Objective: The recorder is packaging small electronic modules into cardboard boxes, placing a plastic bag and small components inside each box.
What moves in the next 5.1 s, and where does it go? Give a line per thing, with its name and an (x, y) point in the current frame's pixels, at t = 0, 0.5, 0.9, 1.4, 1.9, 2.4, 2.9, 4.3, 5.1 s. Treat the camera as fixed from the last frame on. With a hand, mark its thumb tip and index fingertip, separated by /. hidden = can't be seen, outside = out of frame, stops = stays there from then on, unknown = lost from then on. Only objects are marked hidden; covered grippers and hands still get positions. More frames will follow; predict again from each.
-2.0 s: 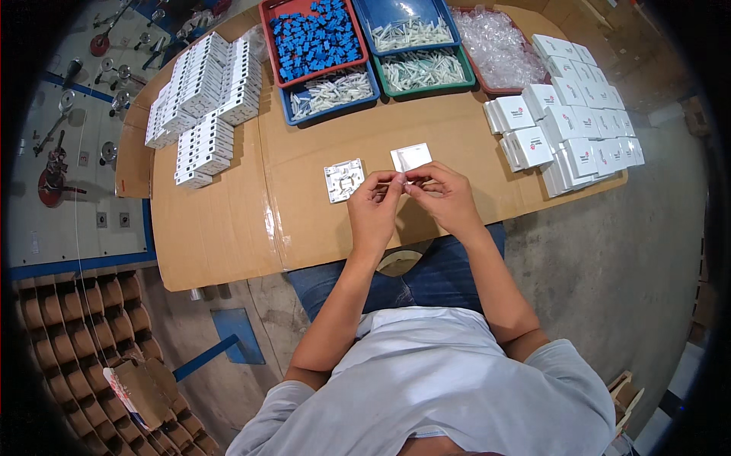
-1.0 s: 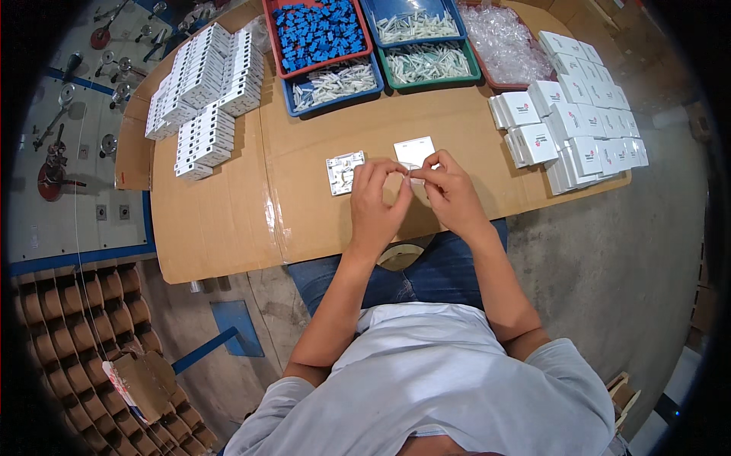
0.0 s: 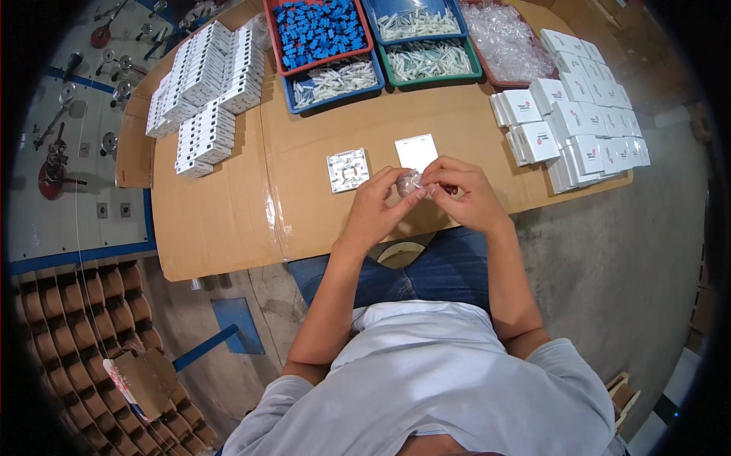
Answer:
small clear plastic bag: (411, 185) (415, 189) (418, 187) (416, 197) (404, 197) (404, 197) (407, 195) (379, 180) (366, 177)
left hand: (421, 194)/(411, 177) (421, 196)/(414, 182) (403, 190)/(409, 186) (413, 195)/(413, 180) (419, 207)/(413, 186) (418, 204)/(411, 182) (417, 207)/(409, 183) (352, 162)/(389, 151) (335, 162)/(368, 144)
right hand: (434, 189)/(426, 184) (438, 194)/(424, 185) (445, 187)/(422, 173) (434, 192)/(421, 185) (431, 195)/(419, 192) (429, 195)/(411, 186) (429, 200)/(410, 188) (421, 181)/(420, 184) (386, 203)/(380, 211)

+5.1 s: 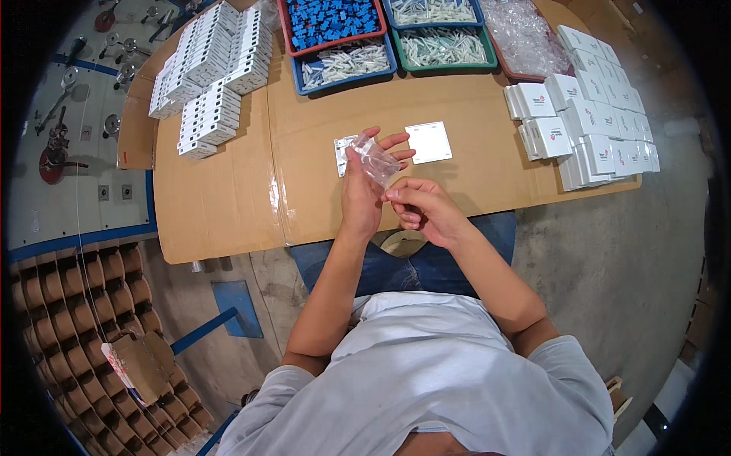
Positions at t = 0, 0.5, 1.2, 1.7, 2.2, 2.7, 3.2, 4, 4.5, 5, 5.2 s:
small clear plastic bag: (376, 162) (379, 164) (386, 163) (387, 168) (390, 170) (388, 166) (367, 165) (379, 182) (381, 174) (382, 173) (380, 165)
left hand: (344, 144)/(378, 127) (345, 145)/(387, 132) (360, 148)/(380, 124) (390, 169)/(385, 131) (414, 185)/(396, 141) (411, 180)/(390, 144) (381, 166)/(368, 150) (390, 182)/(383, 169) (394, 176)/(385, 162) (395, 177)/(387, 160) (393, 172)/(383, 154)
right hand: (395, 190)/(388, 197) (409, 169)/(402, 176) (409, 172)/(406, 179) (418, 168)/(415, 178) (408, 178)/(402, 179) (407, 176)/(398, 186) (440, 113)/(432, 116) (432, 21)/(418, 11) outside (446, 14)/(444, 10) (442, 12)/(442, 10)

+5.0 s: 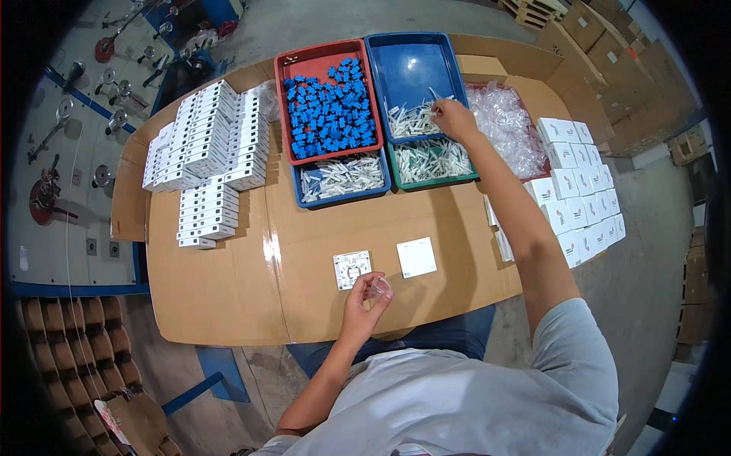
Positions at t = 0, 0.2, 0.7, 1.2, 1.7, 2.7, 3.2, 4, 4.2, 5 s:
small clear plastic bag: (378, 290) (377, 285) (382, 264) (398, 277) (386, 286) (366, 304) (361, 299) (351, 298) (355, 287) (368, 283)
small white plastic pin: hidden (432, 112) (447, 145) (413, 265) (385, 296) hidden hidden hidden hidden hidden
small white plastic pin: hidden hidden hidden hidden hidden hidden hidden (366, 161) (373, 152) (364, 267)
left hand: (390, 293)/(382, 277) (389, 291)/(380, 274) (394, 271)/(378, 244) (413, 287)/(404, 256) (376, 273)/(403, 270) (350, 292)/(378, 288) (346, 287)/(373, 283) (334, 282)/(364, 277) (331, 270)/(366, 263) (348, 260)/(379, 260)
right hand: (437, 116)/(436, 111) (434, 115)/(434, 112) (451, 153)/(450, 149) (422, 265)/(419, 256) (404, 276)/(399, 266) (357, 169)/(353, 168) (359, 177)/(356, 176) (358, 162)/(360, 158) (372, 155)/(374, 152) (374, 268)/(371, 265)

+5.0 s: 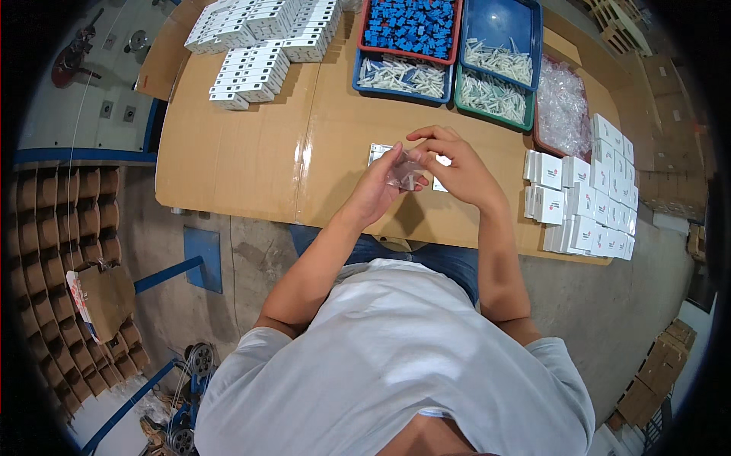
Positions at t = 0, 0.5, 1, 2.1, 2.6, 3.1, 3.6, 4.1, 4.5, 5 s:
small clear plastic bag: (405, 172) (409, 174) (417, 172) (395, 186) (398, 181) (407, 176) (414, 181) (417, 175) (421, 166) (432, 155)
small white plastic pin: hidden (412, 186) (415, 186) (398, 197) (400, 191) (410, 187) (414, 191) (418, 186) (423, 179) hidden
small white plastic pin: hidden hidden hidden hidden (502, 95) (465, 120) (422, 164) (419, 161) (416, 173) hidden
left hand: (393, 143)/(422, 155) (397, 139)/(433, 156) (409, 146)/(434, 163) (384, 160)/(411, 172) (386, 156)/(412, 168) (394, 151)/(423, 162) (407, 153)/(433, 169) (408, 147)/(436, 162) (401, 140)/(439, 158) (422, 162)/(435, 161)
right hand: (419, 157)/(417, 154) (423, 168)/(418, 164) (433, 154)/(425, 147) (471, 102)/(477, 88) (495, 89)/(496, 86) (471, 124)/(467, 120) (430, 165)/(432, 162) (432, 159)/(429, 155) (438, 158)/(433, 156) (453, 142)/(452, 139)

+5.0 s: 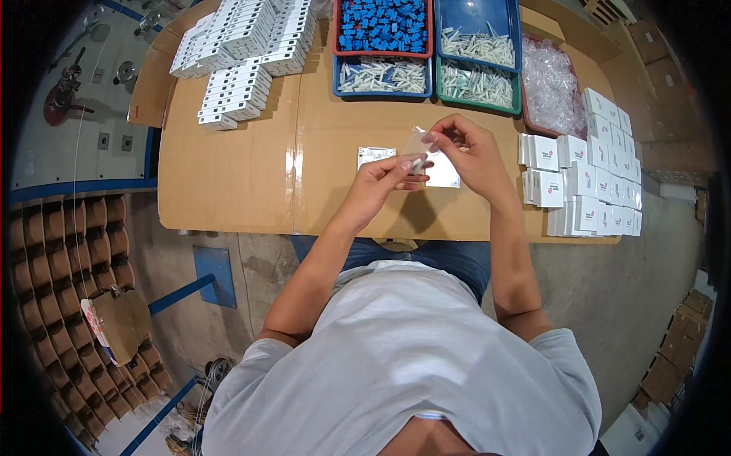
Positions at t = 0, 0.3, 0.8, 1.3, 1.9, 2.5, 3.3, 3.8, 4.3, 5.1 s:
small clear plastic bag: (416, 152) (417, 150) (409, 146) (407, 149) (405, 154) (409, 155) (401, 163) (405, 177) (407, 174) (394, 198)
left hand: (406, 160)/(421, 157) (399, 155)/(409, 155) (405, 163)/(402, 151) (399, 161)/(403, 156) (402, 163)/(403, 155) (384, 146)/(399, 149) (412, 162)/(412, 149) (397, 153)/(425, 171) (392, 145)/(426, 169) (383, 172)/(411, 192)
right hand: (434, 136)/(433, 133) (431, 135)/(431, 134) (430, 139)/(430, 138) (414, 159)/(416, 145) (419, 157)/(419, 151) (422, 149)/(421, 150) (425, 153)/(419, 154) (415, 163)/(418, 164) (418, 148)/(418, 150) (470, 38)/(464, 36)

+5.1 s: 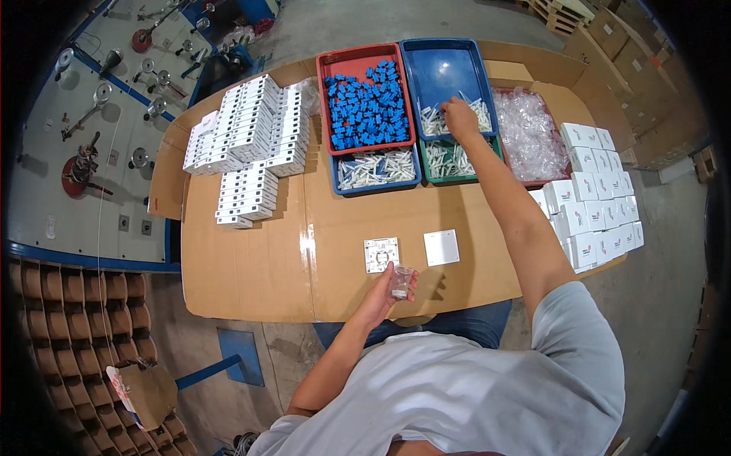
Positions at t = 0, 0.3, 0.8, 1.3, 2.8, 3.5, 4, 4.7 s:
small clear plastic bag: (400, 283) (401, 279) (397, 273) (402, 255) (393, 271) (386, 269) (390, 248) (393, 254)
small white plastic pin: hidden hidden (475, 118) (420, 232) hidden hidden hidden hidden
small white plastic pin: hidden hidden hidden hidden hidden (410, 152) (416, 185) (394, 239)
left hand: (387, 262)/(415, 274) (387, 259)/(416, 272) (379, 253)/(415, 263) (383, 235)/(417, 242) (372, 256)/(407, 257) (368, 254)/(400, 254) (370, 237)/(403, 236) (375, 241)/(404, 239)
right hand: (447, 110)/(442, 109) (447, 112)/(442, 109) (464, 115)/(465, 110) (428, 228)/(426, 226) (412, 181)/(408, 176) (411, 156)/(410, 150) (429, 178)/(431, 171) (402, 238)/(402, 234)

